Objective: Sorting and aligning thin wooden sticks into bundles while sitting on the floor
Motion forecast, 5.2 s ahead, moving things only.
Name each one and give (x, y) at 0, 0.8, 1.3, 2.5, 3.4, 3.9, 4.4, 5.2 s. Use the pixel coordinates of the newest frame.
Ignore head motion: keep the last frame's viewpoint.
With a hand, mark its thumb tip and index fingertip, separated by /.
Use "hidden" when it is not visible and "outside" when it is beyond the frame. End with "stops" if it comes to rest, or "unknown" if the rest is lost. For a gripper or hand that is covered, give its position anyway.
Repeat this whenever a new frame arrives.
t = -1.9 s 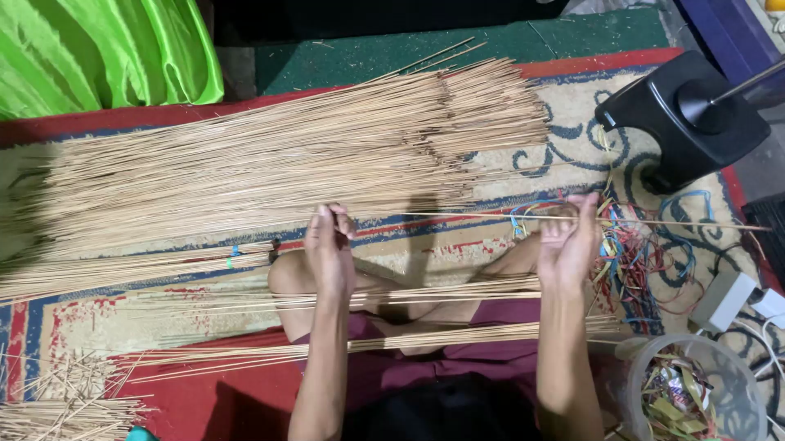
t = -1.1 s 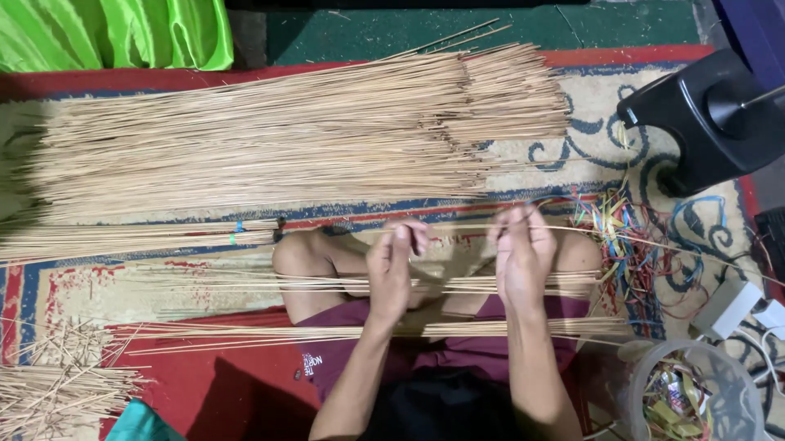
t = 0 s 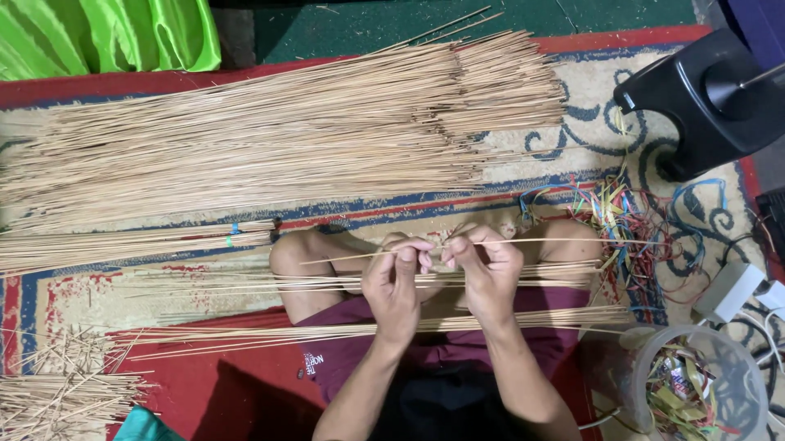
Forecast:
thin wooden stick: (540, 239) (523, 248) (524, 249) (525, 229) (531, 224) (528, 231) (500, 228) (495, 243)
left hand: (405, 243)/(430, 243) (401, 238)/(417, 246) (418, 244)/(435, 248) (406, 227)/(424, 231) (417, 231)/(433, 230) (404, 232)/(419, 230) (393, 236)/(409, 243) (370, 236)/(395, 245)
right hand: (455, 236)/(450, 254) (448, 242)/(446, 247) (463, 237)/(462, 271) (471, 223)/(466, 259) (461, 221)/(444, 217) (459, 228)/(459, 205) (470, 227)/(453, 233) (455, 239)/(449, 255)

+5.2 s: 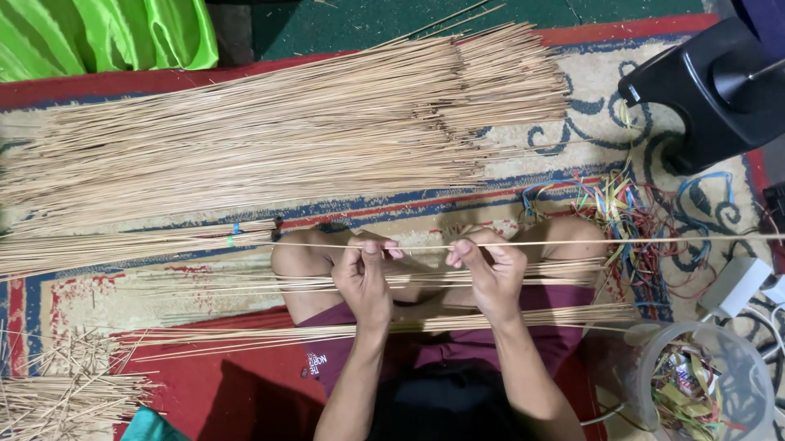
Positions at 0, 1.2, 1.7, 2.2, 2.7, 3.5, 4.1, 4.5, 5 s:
thin wooden stick: (497, 244) (470, 245) (454, 241) (413, 227) (347, 230) (284, 234) (271, 247) (253, 257) (241, 265)
left hand: (370, 238)/(395, 245) (407, 245)/(423, 247) (403, 239)/(419, 242) (413, 221)/(425, 221) (399, 222)/(413, 224) (386, 229)/(402, 231) (387, 240)/(403, 246) (410, 238)/(421, 244) (405, 243)/(421, 247)
right hand: (456, 239)/(450, 255) (480, 233)/(464, 245) (478, 230)/(466, 235) (479, 225)/(478, 218) (504, 212)/(491, 216) (450, 237)/(445, 235) (481, 243)/(456, 238) (462, 241)/(452, 240) (475, 234)/(453, 258)

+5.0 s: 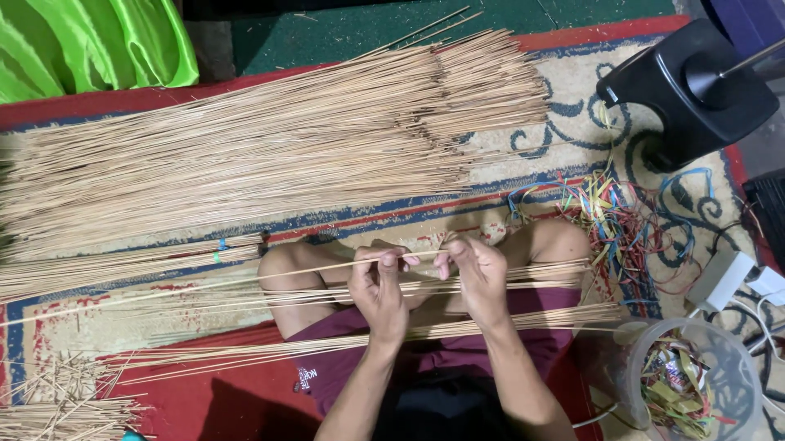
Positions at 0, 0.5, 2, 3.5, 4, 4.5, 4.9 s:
thin wooden stick: (221, 284) (231, 260) hidden hidden hidden hidden hidden
small loose bundle of sticks: (407, 288) (407, 288) (390, 289) (364, 292) (340, 285) (345, 276) (383, 285)
left hand: (387, 253)/(403, 256) (385, 243)/(402, 248) (308, 296)/(308, 324) (454, 288)/(438, 291) (470, 282)/(453, 284) (425, 283)/(422, 279) (393, 290)/(387, 294)
right hand: (456, 240)/(436, 266) (468, 236)/(442, 245) (580, 266)/(592, 266) (571, 227)/(503, 224) (515, 253)/(514, 236) (535, 269)/(529, 257) (527, 271)/(526, 261)

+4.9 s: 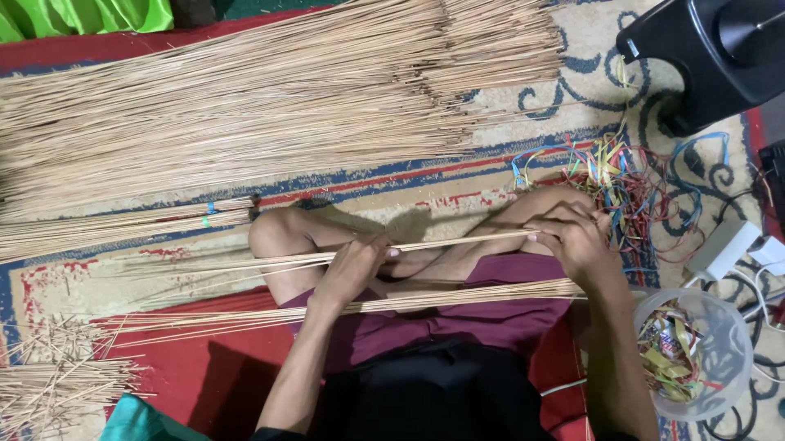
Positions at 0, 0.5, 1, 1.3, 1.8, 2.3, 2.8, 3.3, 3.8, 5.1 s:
small loose bundle of sticks: (380, 250) (383, 242) (393, 237) (393, 238) (394, 241) (394, 240) (394, 240) (395, 242) (394, 242) (389, 250)
left hand: (391, 256)/(385, 260) (394, 248)/(395, 247) (398, 242)/(396, 242) (399, 241)/(399, 239) (397, 245)/(400, 239) (397, 244)/(399, 241) (398, 243)/(399, 241) (398, 246)/(400, 246) (395, 240)/(398, 237) (397, 260)/(396, 250)
right hand: (531, 238)/(530, 228) (507, 234)/(509, 234) (509, 227)/(508, 219) (510, 226)/(509, 217) (513, 224)/(511, 216) (509, 227)/(507, 216) (509, 227)/(508, 219) (515, 226)/(511, 221) (510, 226)/(509, 219) (503, 241)/(503, 226)

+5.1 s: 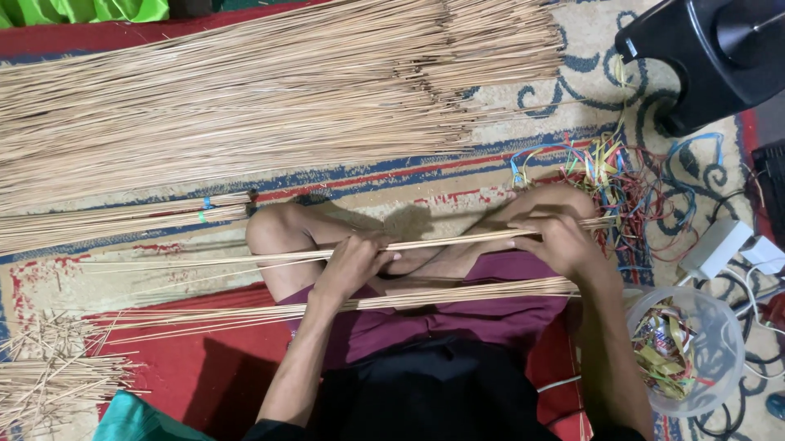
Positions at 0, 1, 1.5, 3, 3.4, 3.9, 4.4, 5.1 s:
thin wooden stick: hidden hidden (525, 111) (579, 212) (581, 210) (586, 220) (582, 232) (571, 238)
left hand: (398, 257)/(396, 247) (318, 128)/(326, 142) (370, 115)/(387, 121) (416, 235)/(418, 225) (418, 239)/(421, 236) (421, 248)/(429, 247) (392, 236)/(408, 235) (396, 230)/(411, 232)
right hand: (504, 240)/(504, 224) (443, 126)/(446, 129) (477, 132)/(472, 110) (506, 212)/(483, 222) (511, 215)/(489, 223) (505, 213)/(483, 248) (525, 219)/(466, 230) (467, 221)/(458, 202)

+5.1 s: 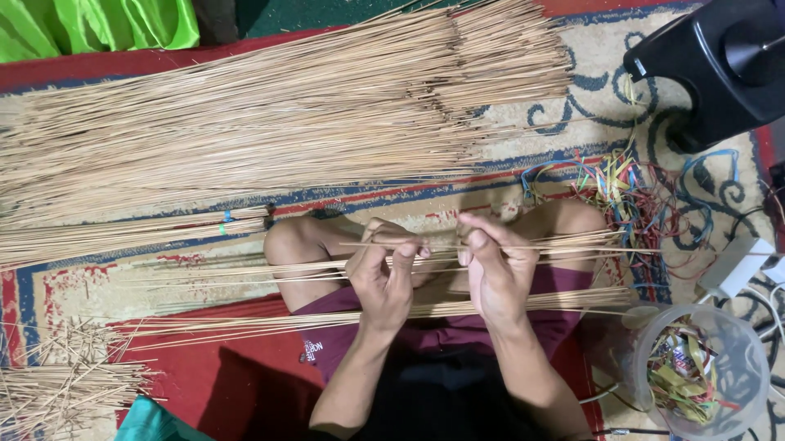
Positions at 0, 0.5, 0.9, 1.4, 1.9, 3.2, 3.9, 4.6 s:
thin wooden stick: (577, 249) (587, 207) (592, 207) (589, 221) (559, 231) (514, 234) (508, 235) (506, 236)
left hand: (407, 241)/(421, 242) (421, 245)/(432, 251) (387, 253)/(411, 230) (428, 254)/(429, 259) (361, 236)/(389, 238) (407, 231)/(425, 232) (416, 242)/(427, 254) (422, 242)/(439, 238)
right hand: (475, 233)/(466, 215) (473, 221)/(465, 208) (485, 217)/(479, 207) (479, 223)/(475, 214) (530, 216)/(492, 216) (468, 228)/(457, 221) (490, 232)/(473, 234) (457, 229)/(443, 223)

